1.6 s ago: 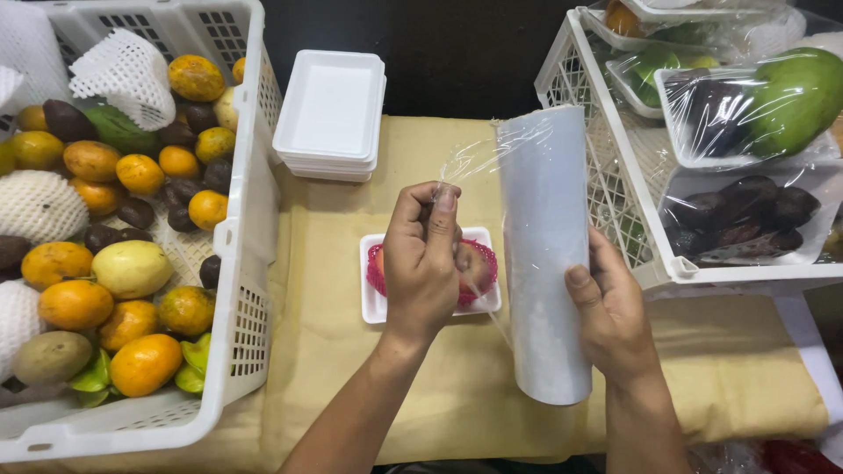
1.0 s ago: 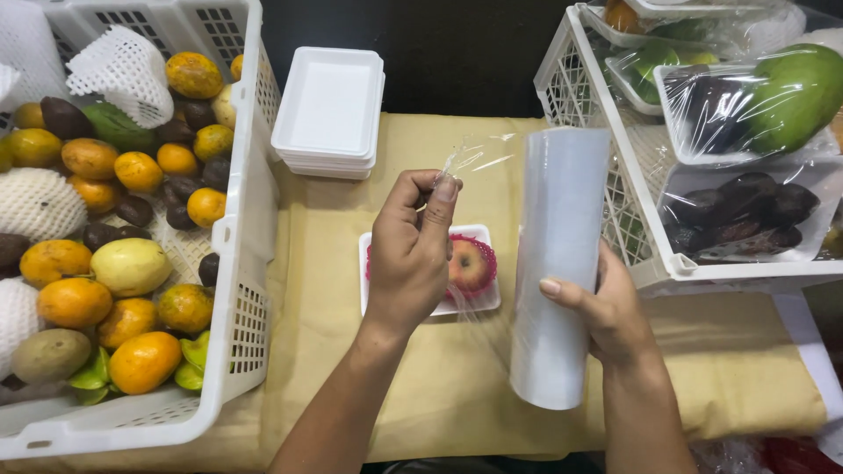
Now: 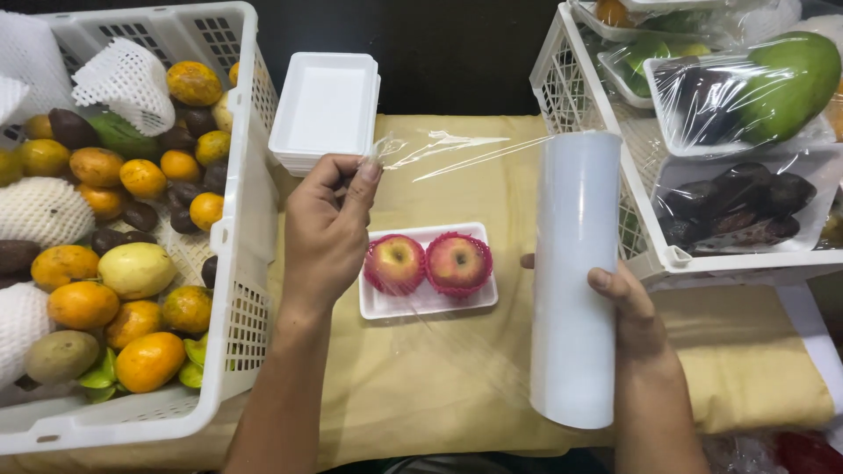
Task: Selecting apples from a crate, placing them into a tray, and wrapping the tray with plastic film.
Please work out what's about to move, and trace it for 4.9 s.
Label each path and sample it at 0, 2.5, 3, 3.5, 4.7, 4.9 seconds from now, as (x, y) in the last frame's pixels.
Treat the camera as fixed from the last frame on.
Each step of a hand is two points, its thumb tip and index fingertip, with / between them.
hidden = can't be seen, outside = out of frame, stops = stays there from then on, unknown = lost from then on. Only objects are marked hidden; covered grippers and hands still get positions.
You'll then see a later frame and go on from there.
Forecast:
roll of clear plastic film: (576, 279) hidden hidden (629, 192) (571, 243) (557, 260)
left hand: (370, 161)/(380, 170) (351, 255)/(361, 266) (364, 299)/(377, 302) (380, 180)/(405, 165) (223, 123)/(241, 126) (222, 129)/(243, 134)

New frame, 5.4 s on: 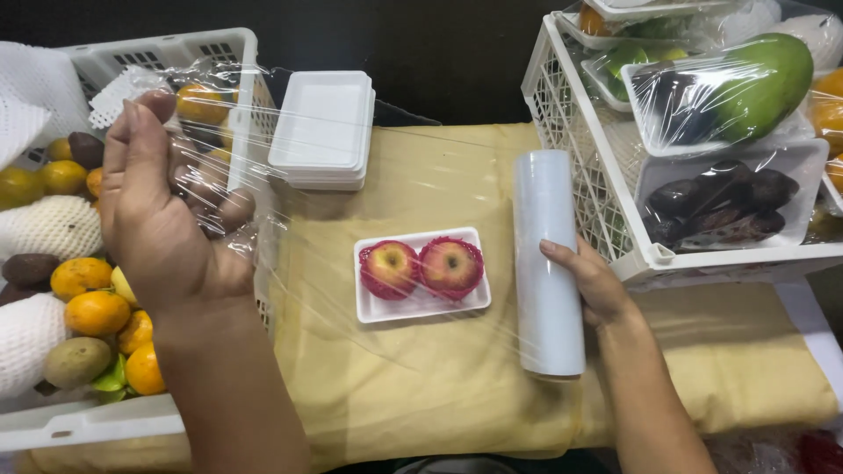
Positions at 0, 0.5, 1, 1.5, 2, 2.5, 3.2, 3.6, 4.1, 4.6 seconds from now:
roll of clear plastic film: (548, 263) (539, 266) (544, 273) (539, 275) (527, 268) (515, 267) (513, 265) (511, 268) (473, 262) (473, 262)
left hand: (138, 107)/(165, 107) (181, 161)/(177, 171) (199, 181)/(192, 186) (221, 192)/(199, 186) (322, 328)/(308, 314) (334, 327)/(331, 316) (318, 287)/(321, 271) (321, 299)/(334, 282) (318, 306)/(330, 284) (326, 301)/(319, 284)
right hand: (545, 247)/(537, 227) (530, 243)/(556, 207) (522, 250)/(568, 202) (518, 256)/(561, 201) (517, 253)/(562, 204) (512, 251)/(556, 204) (506, 239)/(557, 202) (499, 247)/(551, 209) (376, 228)/(368, 188) (291, 234)/(293, 210)

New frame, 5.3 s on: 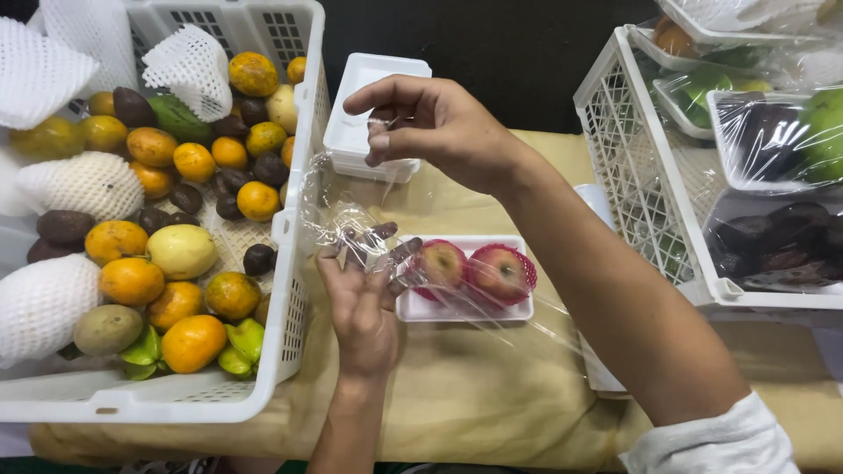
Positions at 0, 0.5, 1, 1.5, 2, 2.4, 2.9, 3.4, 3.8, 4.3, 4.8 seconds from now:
left hand: (383, 262)/(348, 236) (409, 225)/(396, 178) (341, 285)/(343, 276) (289, 355)/(287, 351) (214, 389)/(172, 395) (213, 419)/(250, 428) (360, 412)/(333, 372) (349, 385)/(326, 363) (344, 402)/(322, 364) (396, 274)/(391, 261) (398, 262)/(401, 292)
right hand: (373, 151)/(351, 112) (403, 118)/(412, 109) (401, 112)/(412, 105) (424, 69)/(445, 51) (421, 30)/(432, 33) (340, 84)/(356, 53) (339, 192)/(331, 195) (348, 203)/(353, 207) (362, 204)/(358, 205) (505, 246)/(494, 216) (579, 320)/(573, 303)

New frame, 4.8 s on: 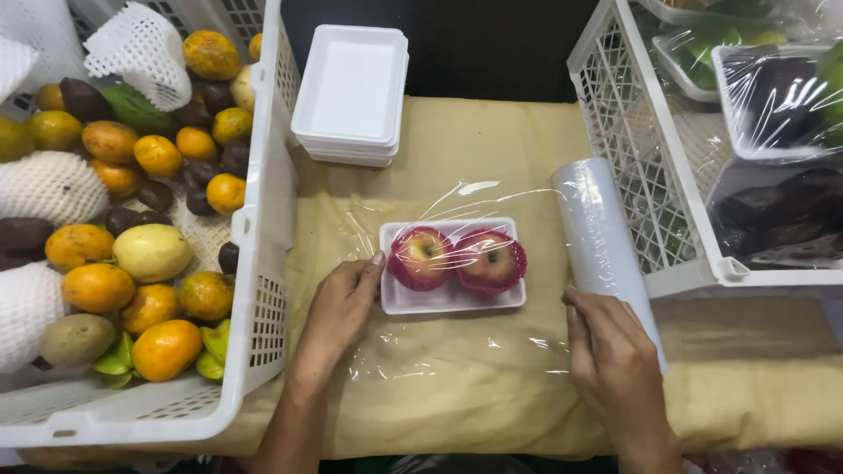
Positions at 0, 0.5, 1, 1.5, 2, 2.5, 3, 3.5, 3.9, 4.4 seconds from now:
roll of clear plastic film: (607, 265) (607, 265) (607, 265) (607, 265) (609, 274) (590, 277) (598, 261) (512, 282) (511, 293) (511, 293)
white foam tray with two apples in pink nets: (452, 266) (456, 264) (463, 263) (463, 257) (459, 258) (454, 247) (429, 253) (475, 253) (472, 248) (497, 254)
left hand: (378, 257)/(385, 287) (400, 244)/(389, 279) (433, 250)/(405, 268) (445, 233)/(452, 237) (436, 247)/(445, 237) (408, 238)/(421, 234) (343, 243)/(379, 221) (387, 248)/(424, 228) (382, 243)/(420, 219) (429, 234)/(465, 229)
right hand: (573, 311)/(567, 294) (528, 292)/(526, 266) (528, 294)/(532, 260) (532, 295)/(530, 264) (619, 289)/(643, 253) (573, 281)/(623, 247) (588, 274)/(590, 237) (535, 285)/(530, 239) (646, 248)/(544, 240) (605, 210)/(518, 221)

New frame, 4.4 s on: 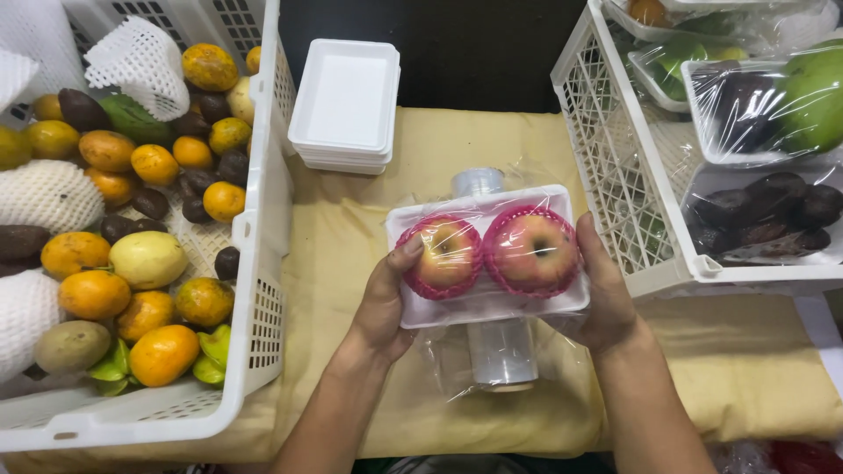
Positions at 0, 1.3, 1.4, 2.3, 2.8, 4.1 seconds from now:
roll of clear plastic film: (491, 279) (463, 293) (456, 295) (379, 304) (358, 302) (382, 326)
white foam tray with two apples in pink nets: (486, 257) (510, 258) (504, 256) (590, 266) (535, 286) (519, 289)
left hand: (423, 235)/(456, 230) (447, 275)/(440, 267) (463, 275)/(456, 249) (365, 298)/(406, 272) (365, 278)/(364, 258) (405, 258)/(393, 224)
right hand: (585, 210)/(505, 223) (601, 227)/(550, 217) (605, 231)/(546, 217) (717, 247)/(680, 230) (601, 264)/(567, 256) (428, 223)/(422, 221)

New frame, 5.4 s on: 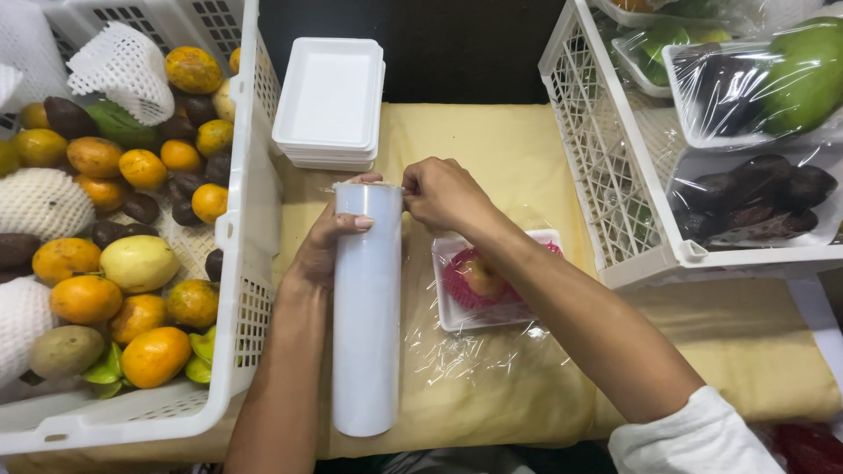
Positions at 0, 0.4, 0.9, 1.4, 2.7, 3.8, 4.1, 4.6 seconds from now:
roll of clear plastic film: (366, 308) (365, 321) (365, 306) (365, 332) (262, 391) (592, 270) (596, 270) (599, 269)
left hand: (377, 225)/(383, 170) (363, 248)/(395, 172) (363, 224)/(355, 168) (362, 266)/(333, 173) (168, 376)/(194, 141) (411, 280)/(398, 297) (424, 271)/(414, 290) (450, 278)/(420, 266)
right hand: (410, 204)/(408, 208) (423, 195)/(419, 200) (427, 256)/(409, 212) (414, 276)/(409, 238) (419, 319)/(375, 300) (610, 308)/(592, 264) stops

